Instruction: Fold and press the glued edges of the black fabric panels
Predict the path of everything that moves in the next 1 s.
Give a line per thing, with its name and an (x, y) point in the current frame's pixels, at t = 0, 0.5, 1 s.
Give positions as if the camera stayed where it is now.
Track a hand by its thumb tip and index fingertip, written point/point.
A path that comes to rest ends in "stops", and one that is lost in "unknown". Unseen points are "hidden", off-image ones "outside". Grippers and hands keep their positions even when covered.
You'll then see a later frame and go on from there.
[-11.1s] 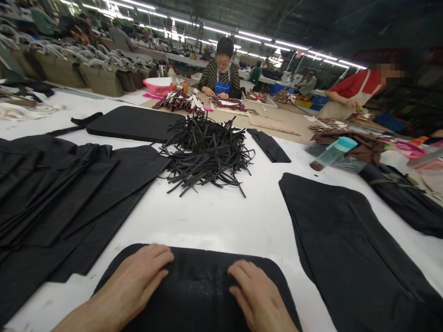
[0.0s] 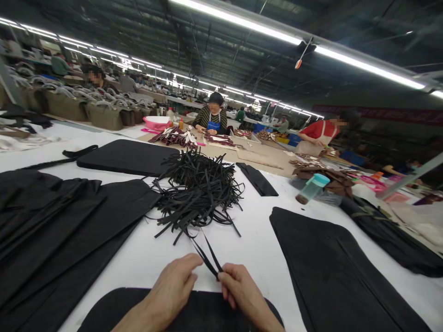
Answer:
long thin black strip: (212, 253) (221, 241) (214, 263)
black reinforcing strip: (204, 258) (207, 264) (175, 279)
black reinforcing strip: (206, 262) (206, 266) outside
left hand: (189, 277)/(204, 269) (200, 263)/(204, 268) (151, 325)/(168, 325)
right hand: (220, 275)/(222, 285) (240, 258)/(234, 263) (208, 327)/(195, 331)

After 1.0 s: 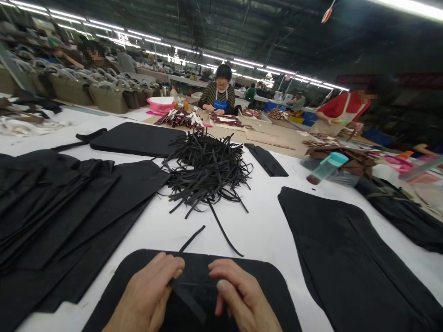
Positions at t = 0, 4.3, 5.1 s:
black reinforcing strip: (188, 243) (208, 287) (202, 290)
black reinforcing strip: (186, 297) hidden (109, 323)
left hand: (169, 277)/(183, 278) (142, 290)/(141, 297) (176, 328)/(202, 313)

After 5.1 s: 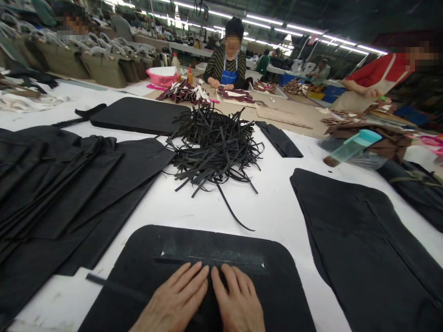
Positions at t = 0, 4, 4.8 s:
black reinforcing strip: (121, 289) (215, 254) (221, 253)
left hand: (185, 296)/(211, 284) (157, 243)/(157, 252) (153, 265)/(181, 250)
right hand: (223, 287)/(214, 271) (260, 256)/(265, 269) (265, 255)/(269, 268)

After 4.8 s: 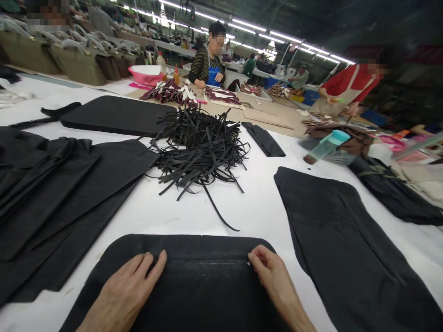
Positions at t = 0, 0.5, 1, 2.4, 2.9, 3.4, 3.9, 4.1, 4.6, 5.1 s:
black fabric panel with slit: (197, 295) (197, 295) (197, 295) (197, 295) (197, 295) (197, 295) (190, 291) (191, 291) (190, 304) (187, 300)
black reinforcing strip: (208, 256) (208, 255) (209, 254) (196, 258) (193, 258) hidden hidden hidden hidden hidden
right hand: (251, 254)/(255, 266) (253, 254)/(255, 267) (254, 255)/(258, 264) (225, 277)/(213, 254) (261, 278)/(245, 257) (262, 268)/(249, 263) (212, 247)/(209, 245) (217, 248)/(216, 252) (236, 250)/(226, 252) (230, 239)/(228, 238)

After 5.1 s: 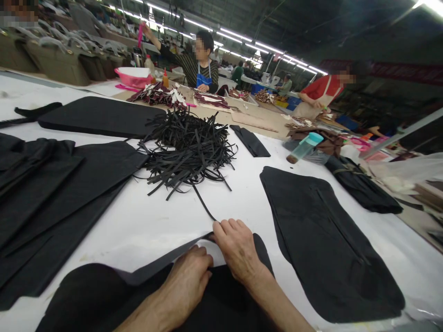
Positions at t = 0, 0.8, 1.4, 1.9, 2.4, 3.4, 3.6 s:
black fabric panel with slit: (176, 295) (182, 292) (175, 299) (175, 297) (180, 297) (180, 287) (185, 288)
left hand: (205, 271)/(212, 274) (143, 273)/(153, 279) (161, 267)/(171, 272) (163, 272)/(174, 271) (163, 280)/(179, 269) unknown
right hand: (217, 232)/(216, 231) (235, 268)/(224, 274) (195, 267)/(187, 271) (191, 268)/(186, 271) (187, 277)/(180, 269) (244, 280)/(233, 266) (245, 279)/(231, 265)

